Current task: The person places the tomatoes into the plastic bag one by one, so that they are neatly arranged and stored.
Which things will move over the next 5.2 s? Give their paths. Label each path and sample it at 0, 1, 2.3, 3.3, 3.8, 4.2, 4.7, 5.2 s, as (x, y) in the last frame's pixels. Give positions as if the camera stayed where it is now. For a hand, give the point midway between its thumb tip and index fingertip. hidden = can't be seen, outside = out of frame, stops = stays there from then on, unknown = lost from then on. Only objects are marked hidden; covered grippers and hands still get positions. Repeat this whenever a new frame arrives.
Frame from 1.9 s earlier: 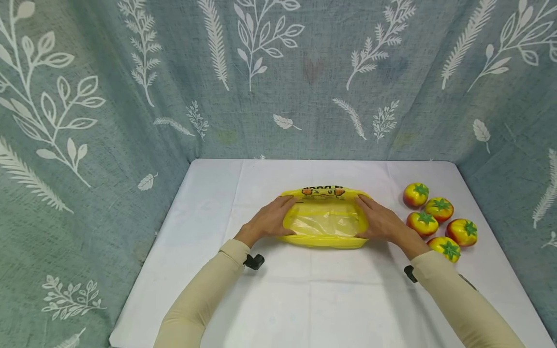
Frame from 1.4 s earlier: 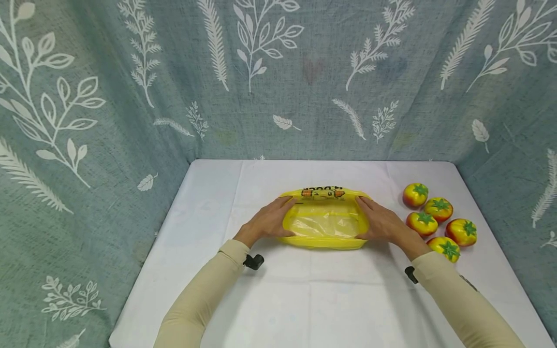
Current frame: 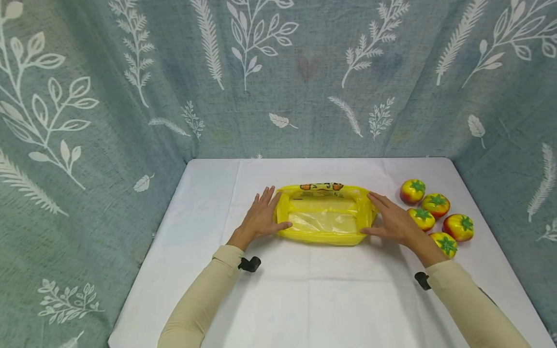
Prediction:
yellow-red tomato: (458, 227) (458, 227) (458, 227) (458, 227) (457, 227) (459, 224) (461, 219) (436, 200)
right hand: (353, 212) (404, 208) (460, 227) (455, 227) (450, 222) unknown

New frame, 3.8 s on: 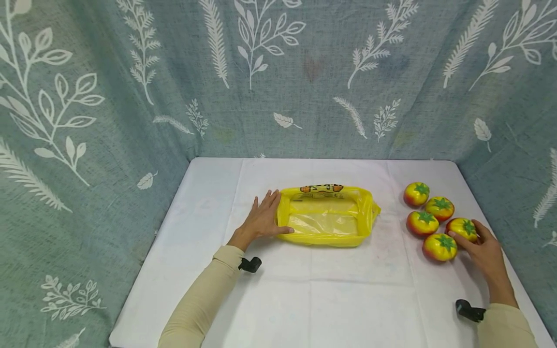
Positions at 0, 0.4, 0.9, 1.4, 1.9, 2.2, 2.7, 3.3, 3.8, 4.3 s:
yellow-red tomato: (462, 231) (464, 227) (467, 223) (442, 203) (409, 191) (391, 188) (369, 190) (348, 195) (332, 201) (319, 205)

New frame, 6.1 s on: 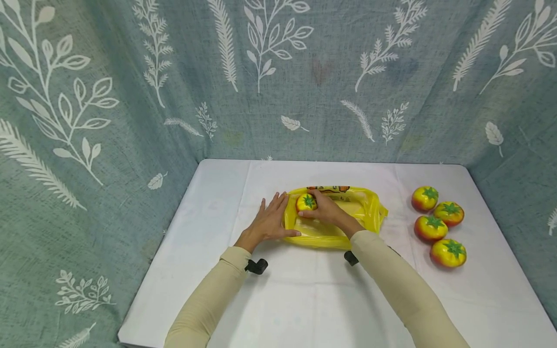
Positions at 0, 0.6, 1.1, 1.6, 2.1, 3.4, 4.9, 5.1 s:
right hand: (293, 201) (297, 201) (307, 201) (318, 205) (334, 211) (375, 234) (456, 249) (451, 247)

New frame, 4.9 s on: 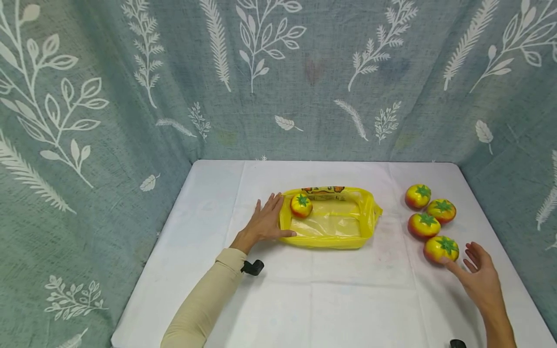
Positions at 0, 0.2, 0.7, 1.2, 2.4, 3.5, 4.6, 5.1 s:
yellow-red tomato: (441, 250) (441, 250) (441, 250) (441, 250) (442, 241) (417, 214) (360, 198) (347, 199)
right hand: (448, 246) (444, 244) (435, 241) (430, 241) (431, 236) (405, 208) (345, 194) (333, 197)

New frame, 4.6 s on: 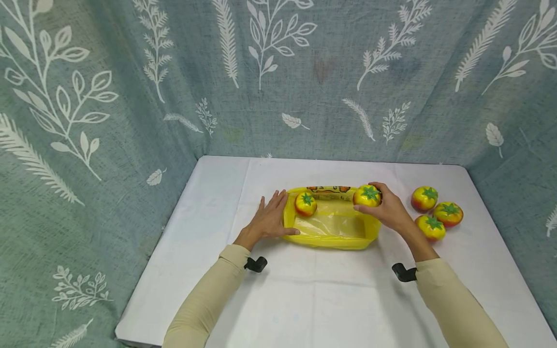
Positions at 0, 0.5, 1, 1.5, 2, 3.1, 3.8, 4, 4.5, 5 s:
yellow-red tomato: (367, 198) (354, 199) (345, 199) (339, 200) (333, 200) (326, 201) stops
right hand: (352, 194) (339, 197) (331, 198) (326, 199) (320, 199) (313, 199) (314, 200) (315, 200) (316, 196) (319, 197)

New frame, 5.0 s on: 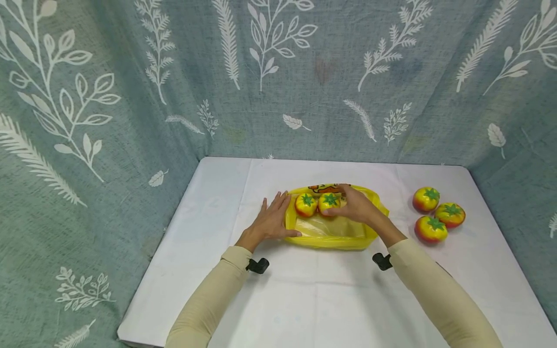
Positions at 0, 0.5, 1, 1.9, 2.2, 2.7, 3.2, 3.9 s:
right hand: (320, 198) (337, 205) (358, 214) (411, 226) (438, 228) (453, 232) (447, 232) (436, 228)

